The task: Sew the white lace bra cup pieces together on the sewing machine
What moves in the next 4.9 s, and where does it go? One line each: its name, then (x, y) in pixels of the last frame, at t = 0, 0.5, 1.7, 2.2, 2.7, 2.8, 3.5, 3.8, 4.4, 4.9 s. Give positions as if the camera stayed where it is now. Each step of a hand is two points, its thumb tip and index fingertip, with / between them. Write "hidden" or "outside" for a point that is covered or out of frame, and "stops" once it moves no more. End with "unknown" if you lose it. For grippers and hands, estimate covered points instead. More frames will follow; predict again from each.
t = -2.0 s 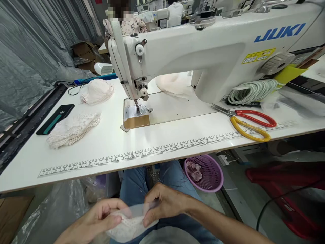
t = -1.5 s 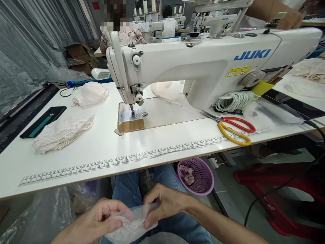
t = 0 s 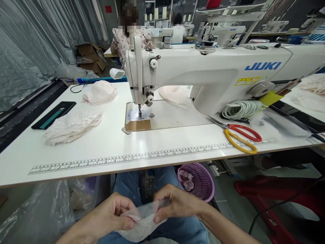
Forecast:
white lace bra cup: (141, 224) (147, 220) (145, 214) (143, 214) (139, 222) (142, 224) (143, 233) (147, 228) (145, 228) (149, 223)
left hand: (141, 223)/(138, 228) (148, 218)/(146, 223) (140, 211)/(141, 215) unknown
right hand: (158, 229)/(156, 218) (168, 230)/(163, 217) (150, 217)/(154, 214) (152, 223)/(153, 217) (149, 231)/(152, 224) (150, 231)/(151, 225) (152, 238)/(153, 232) (156, 233)/(154, 230) (161, 240)/(159, 229) (165, 233)/(161, 225)

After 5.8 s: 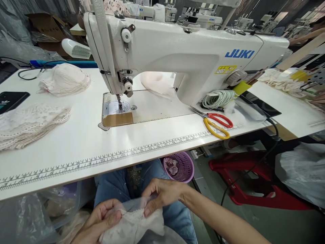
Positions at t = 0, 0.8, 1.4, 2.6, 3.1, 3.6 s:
white lace bra cup: (132, 223) (134, 230) (129, 236) (133, 233) (128, 224) (129, 222)
left hand: (122, 210)/(119, 220) (127, 212)/(124, 222) (121, 217)/(118, 226) (129, 237)/(129, 234) (125, 225)/(124, 228) (125, 222)/(127, 223)
right hand: (148, 220)/(144, 216) (153, 238)/(146, 227) (145, 233)/(140, 228) outside/(143, 234) (136, 240)/(141, 227) (134, 232)/(142, 223)

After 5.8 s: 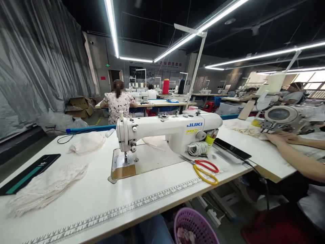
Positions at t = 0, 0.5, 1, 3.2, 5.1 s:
sheer white mesh piece: hidden (155, 166) (162, 166) stops

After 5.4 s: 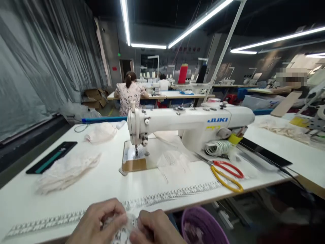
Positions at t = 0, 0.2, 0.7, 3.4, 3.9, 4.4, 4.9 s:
white lace bra cup: (123, 232) (114, 187) (126, 167) (129, 150) (132, 174) outside outside
left hand: (130, 207)/(122, 222) (129, 162)/(126, 168) (136, 157)/(135, 158) (130, 143)/(133, 148) (131, 164)/(126, 172) unknown
right hand: (130, 235)/(143, 238) (134, 185)/(144, 193) (140, 163)/(138, 164) (135, 161)/(138, 160) (134, 183)/(133, 164) outside outside

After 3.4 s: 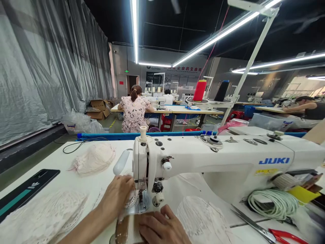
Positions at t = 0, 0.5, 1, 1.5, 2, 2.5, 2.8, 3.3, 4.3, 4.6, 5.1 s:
white lace bra cup: (127, 201) outside hidden hidden hidden hidden hidden hidden hidden hidden hidden
left hand: (130, 187)/(133, 196) outside unknown
right hand: (136, 236)/(141, 228) outside unknown

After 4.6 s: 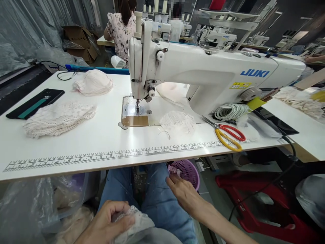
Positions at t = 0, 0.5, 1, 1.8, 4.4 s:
white lace bra cup: (134, 223) (136, 220) (139, 219) (146, 221) (161, 220)
left hand: (135, 215)/(130, 225) (146, 210)/(142, 224) (141, 211)/(138, 218) (148, 214)/(138, 227) (160, 220)/(150, 225)
right hand: (175, 193)/(165, 194) (144, 212)/(142, 205) (174, 179)/(173, 185) (151, 217)/(151, 219) (171, 204)/(163, 212)

